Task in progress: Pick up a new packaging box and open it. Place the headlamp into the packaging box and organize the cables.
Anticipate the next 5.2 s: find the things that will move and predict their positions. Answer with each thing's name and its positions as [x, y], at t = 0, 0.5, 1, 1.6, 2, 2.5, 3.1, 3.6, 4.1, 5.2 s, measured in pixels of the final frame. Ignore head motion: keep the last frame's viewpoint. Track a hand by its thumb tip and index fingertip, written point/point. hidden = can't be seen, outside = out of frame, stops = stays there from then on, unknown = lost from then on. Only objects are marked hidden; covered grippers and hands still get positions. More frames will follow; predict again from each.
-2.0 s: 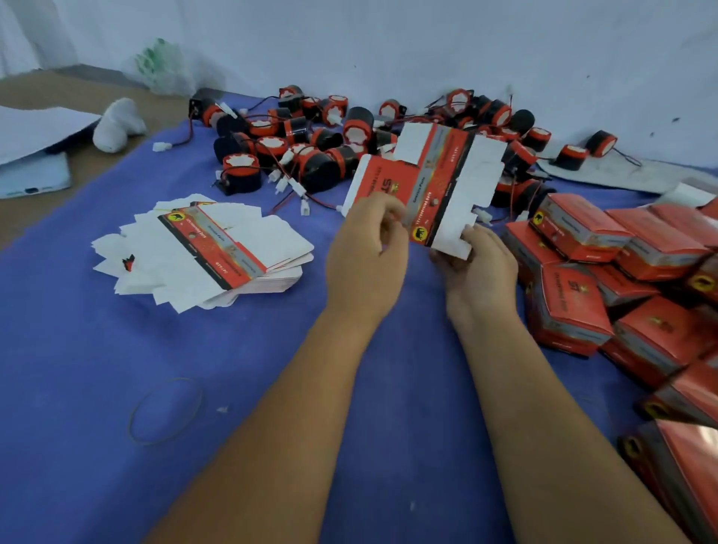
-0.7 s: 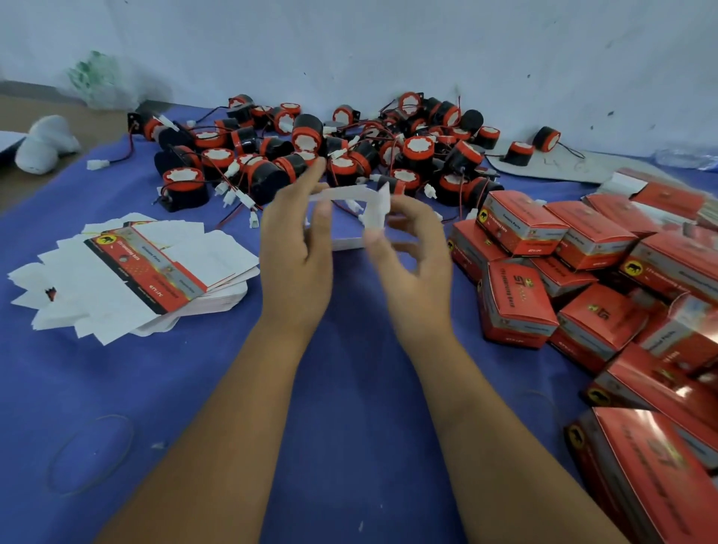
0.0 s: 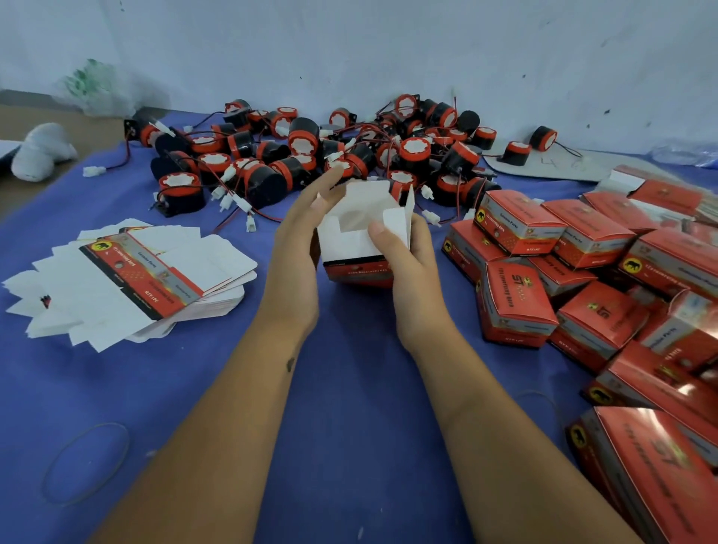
red packaging box: [363, 238] [365, 244] [356, 245] [361, 255] [360, 253] [360, 247] [296, 205] [290, 206] [325, 222] [336, 235]
black and red headlamp: hidden hidden [385, 193] [385, 193] [385, 193] [385, 193] [385, 193] [376, 195] [342, 222] [331, 241]
left hand: [325, 197]/[348, 168] [331, 207]/[352, 185] [323, 225]/[331, 187] [335, 221]/[359, 220] [347, 244]/[363, 192] [315, 200]/[330, 197] [313, 212]/[280, 217] [304, 213]/[281, 212] [338, 262]/[319, 224] [339, 259]/[324, 221]
right hand: [372, 224]/[377, 208] [370, 238]/[379, 213] [401, 205]/[361, 201] [388, 228]/[366, 220] [370, 240]/[373, 211] [401, 217]/[380, 210] [390, 207]/[396, 190] [355, 202]/[384, 173] [326, 240]/[354, 192] [340, 232]/[337, 231]

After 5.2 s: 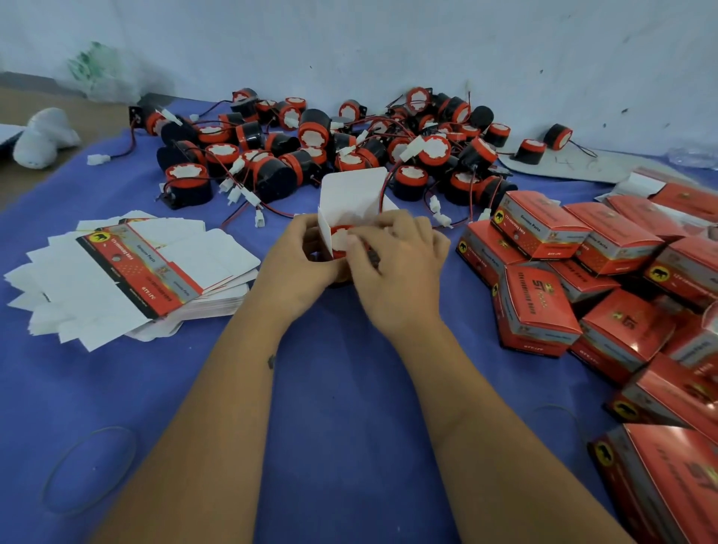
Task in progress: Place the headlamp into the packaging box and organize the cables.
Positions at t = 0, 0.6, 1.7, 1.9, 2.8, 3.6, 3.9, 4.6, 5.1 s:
red packaging box: [350, 233] [371, 261] [370, 255] [363, 254] [363, 253] [360, 263] stops
black and red headlamp: [346, 240] [356, 254] [357, 249] [351, 246] hidden hidden hidden hidden hidden
left hand: [353, 259]/[338, 218] [365, 273]/[353, 230] [348, 248]/[363, 209] [345, 245]/[345, 197] [345, 236]/[350, 213] [345, 266]/[353, 234] [350, 262]/[351, 229] [351, 250]/[353, 231] [344, 250]/[363, 225]
right hand: [356, 231]/[351, 230] [416, 201]/[410, 193] [388, 214]/[376, 206] [387, 240]/[375, 243] [379, 240]/[365, 227] [372, 271]/[364, 238] [371, 260]/[363, 227] [374, 243]/[369, 231] [374, 250]/[374, 237]

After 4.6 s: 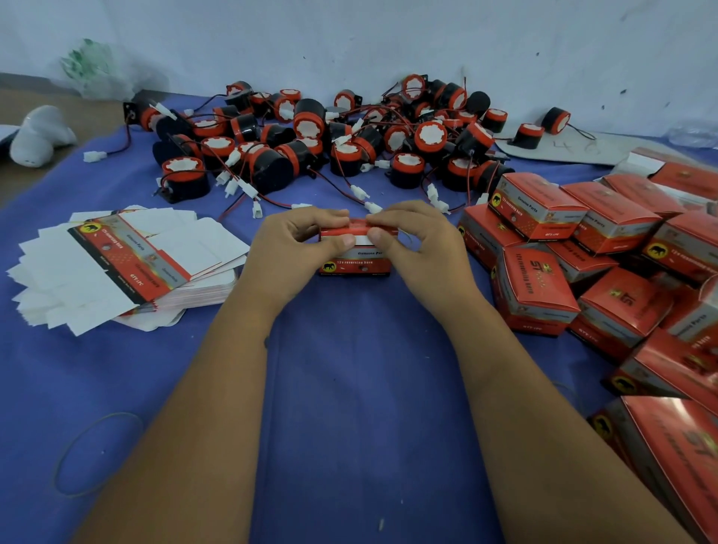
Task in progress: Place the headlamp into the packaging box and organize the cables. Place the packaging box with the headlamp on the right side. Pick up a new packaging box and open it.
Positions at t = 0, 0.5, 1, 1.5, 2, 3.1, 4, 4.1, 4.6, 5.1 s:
red packaging box: [356, 247] [356, 244] [366, 235] [344, 223] [478, 267] stops
red packaging box: [128, 258] [128, 258] [128, 258] [128, 258] [128, 258] [128, 258] [172, 250] [208, 233] [358, 161] [298, 186]
left hand: [349, 236]/[350, 218] [342, 237]/[360, 212] [352, 243]/[364, 233] [335, 209]/[357, 212] [272, 221]/[274, 215] [223, 193]/[237, 170] [317, 192]/[343, 198] [343, 201]/[370, 213] [317, 249]/[325, 259] [270, 183]/[221, 117]
right hand: [371, 229]/[367, 218] [372, 236]/[372, 223] [381, 247]/[384, 243] [360, 214]/[355, 202] [363, 220]/[367, 203] [298, 257]/[291, 226] [351, 260]/[300, 295] unknown

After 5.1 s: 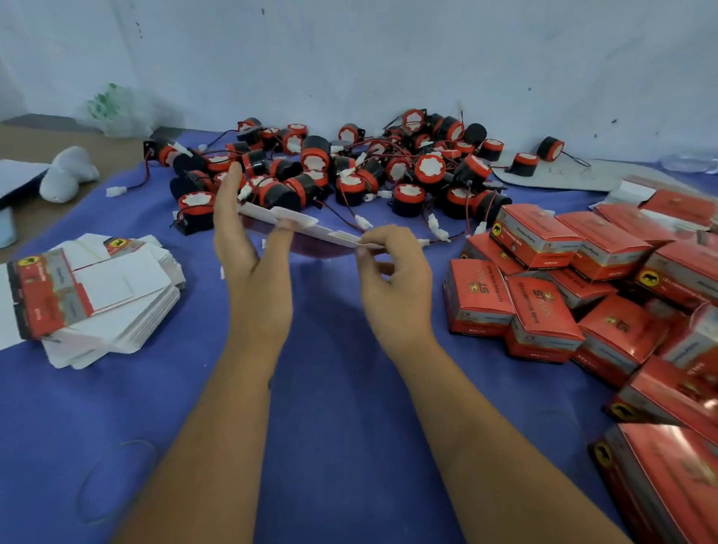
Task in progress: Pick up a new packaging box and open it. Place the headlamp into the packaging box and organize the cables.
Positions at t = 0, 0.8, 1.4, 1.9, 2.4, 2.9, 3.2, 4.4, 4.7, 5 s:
red packaging box: [309, 230] [322, 245] [343, 253] [359, 261] [362, 264] [345, 269] [354, 279] [170, 205] [167, 211] [161, 211]
left hand: [281, 221]/[239, 165] [284, 220]/[315, 200] [298, 211]/[318, 196] [333, 221]/[349, 204] [346, 235]/[360, 214] [318, 239]/[326, 214] [337, 246]/[347, 228] [206, 215]/[173, 229] [201, 229]/[161, 246] [199, 226]/[157, 239]
right hand: [362, 250]/[355, 249] [340, 253]/[342, 261] [348, 231]/[397, 205] [371, 257]/[367, 229] [375, 229]/[367, 230] [362, 248]/[352, 220] [362, 248]/[361, 246] [277, 262]/[273, 242] [287, 259]/[307, 220] [301, 248]/[311, 250]

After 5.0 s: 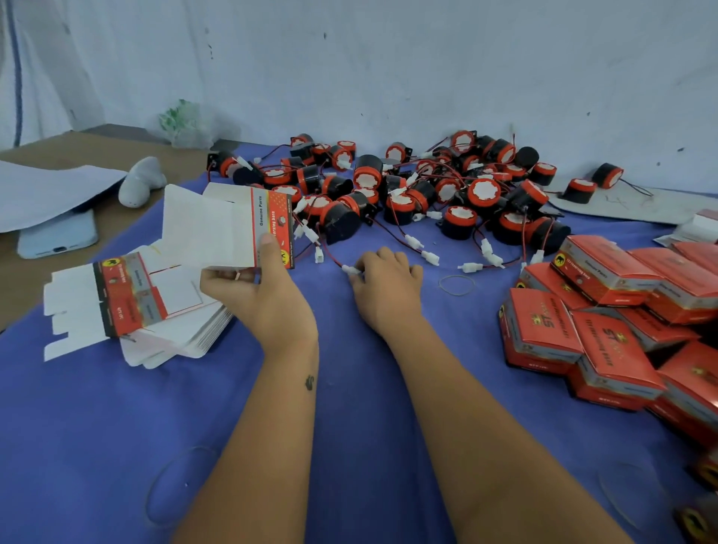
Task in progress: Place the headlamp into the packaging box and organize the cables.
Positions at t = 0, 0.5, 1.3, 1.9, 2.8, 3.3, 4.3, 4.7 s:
red packaging box: [243, 228] [287, 229] [310, 233] [317, 246] [387, 268] [378, 269] [391, 291] [387, 276]
black and red headlamp: [317, 210] [317, 210] [317, 210] [394, 265] [375, 268] [362, 272] [376, 284] [384, 282]
black and red headlamp: [340, 221] [432, 318] [499, 309] stops
left hand: [266, 240]/[228, 250] [306, 242]/[270, 245] [329, 247]/[279, 245] [321, 273]/[281, 243] [373, 306]/[372, 257] [381, 296]/[353, 253] [374, 280]/[373, 257] [375, 260]/[370, 269]
right hand: [354, 265]/[362, 267] [468, 293]/[464, 268] [403, 305]/[407, 260] [380, 272]/[413, 238] [382, 295]/[379, 258] [461, 267]/[495, 248] [428, 258]/[424, 246] [421, 293]/[396, 270]

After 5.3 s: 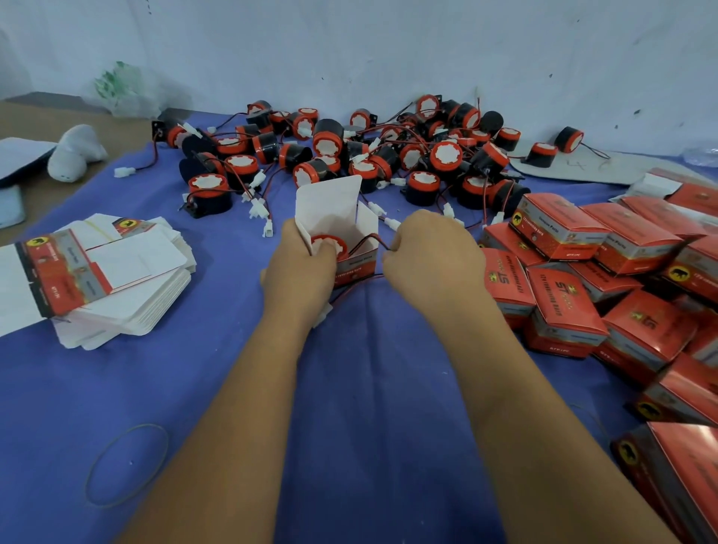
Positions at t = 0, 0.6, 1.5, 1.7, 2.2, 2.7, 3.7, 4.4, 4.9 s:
red packaging box: [339, 241] [348, 247] [346, 250] [350, 252] [347, 259] [343, 266] [354, 257] [349, 252] [510, 230]
left hand: [326, 240]/[318, 231] [341, 241]/[344, 222] [351, 234]/[337, 223] [343, 243]/[340, 221] [325, 241]/[333, 214] [332, 255]/[338, 226] [344, 250]/[347, 225] [318, 267]/[342, 228] [331, 255]/[357, 244]
right hand: [403, 247]/[413, 258] [376, 212]/[373, 217] [367, 264]/[360, 264] [377, 253]/[367, 230] [374, 251]/[375, 213] [364, 262]/[354, 248] [362, 259]/[364, 246] [364, 275]/[363, 259] [495, 244]/[523, 221]

